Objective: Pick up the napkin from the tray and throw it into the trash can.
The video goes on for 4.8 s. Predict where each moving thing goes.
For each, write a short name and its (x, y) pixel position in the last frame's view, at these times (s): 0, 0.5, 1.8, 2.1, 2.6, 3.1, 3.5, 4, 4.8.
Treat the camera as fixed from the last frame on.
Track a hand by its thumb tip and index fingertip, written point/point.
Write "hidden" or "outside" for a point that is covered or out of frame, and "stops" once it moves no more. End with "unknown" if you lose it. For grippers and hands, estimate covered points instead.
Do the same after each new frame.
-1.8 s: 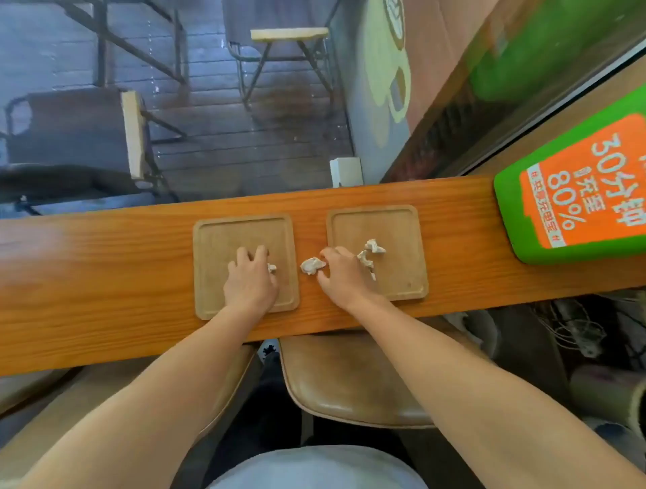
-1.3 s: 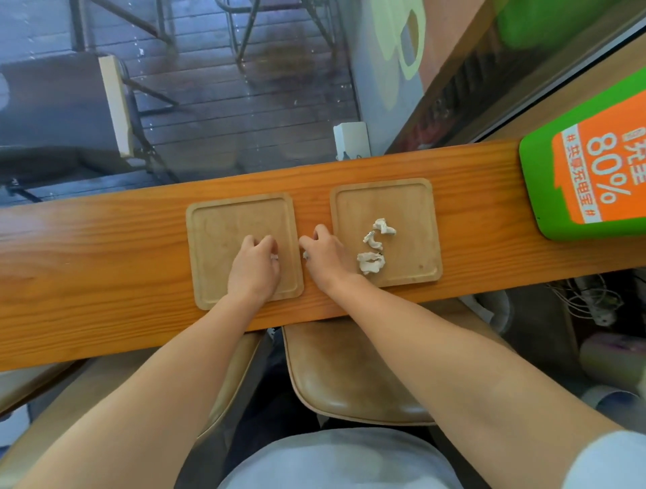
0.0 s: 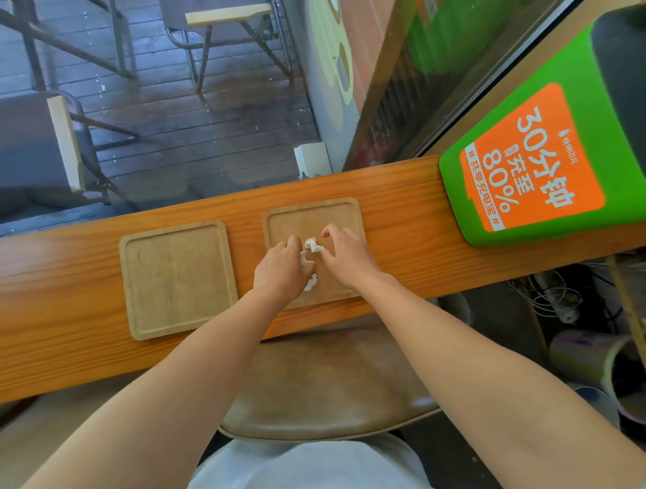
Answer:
crumpled white napkin wad: (310, 282) (310, 282) (303, 287) (319, 285) (390, 342) (425, 341) (441, 340) (453, 340) hidden
left hand: (311, 257)/(300, 249) (309, 258)/(301, 250) (278, 279)/(277, 280) (271, 283)/(272, 287) (315, 322)/(308, 325) outside (527, 428)/(512, 439) (443, 331)/(443, 330) (424, 319)/(430, 307)
right hand: (324, 245)/(323, 235) (312, 248)/(311, 244) (310, 278)/(314, 281) (320, 271)/(329, 282) (400, 348)/(387, 361) (559, 454)/(550, 485) (554, 428)/(548, 440) (462, 333)/(461, 336) (462, 317)/(452, 322)

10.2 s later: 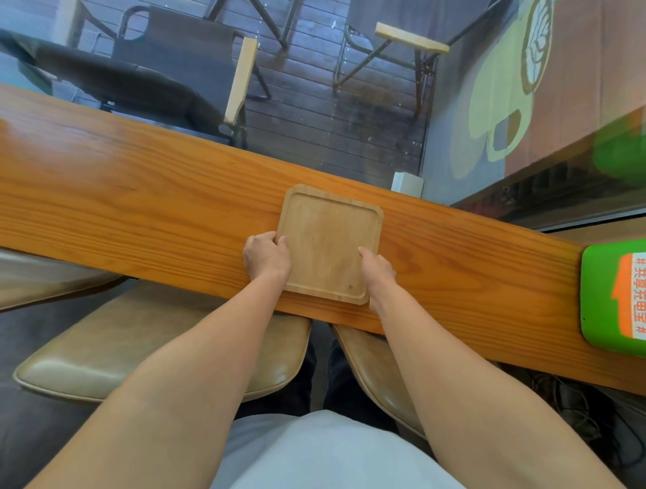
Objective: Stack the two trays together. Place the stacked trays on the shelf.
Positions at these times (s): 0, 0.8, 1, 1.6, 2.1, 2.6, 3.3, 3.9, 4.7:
square wooden tray: (328, 244) (328, 252) (342, 246) (542, 324) outside outside outside outside outside
left hand: (279, 235)/(274, 234) (285, 231)/(267, 244) (301, 221)/(285, 235) (524, 275)/(484, 270) outside outside outside outside outside
right hand: (362, 246)/(373, 258) (380, 247)/(385, 260) (399, 247)/(399, 257) (633, 364)/(592, 361) outside outside outside outside outside

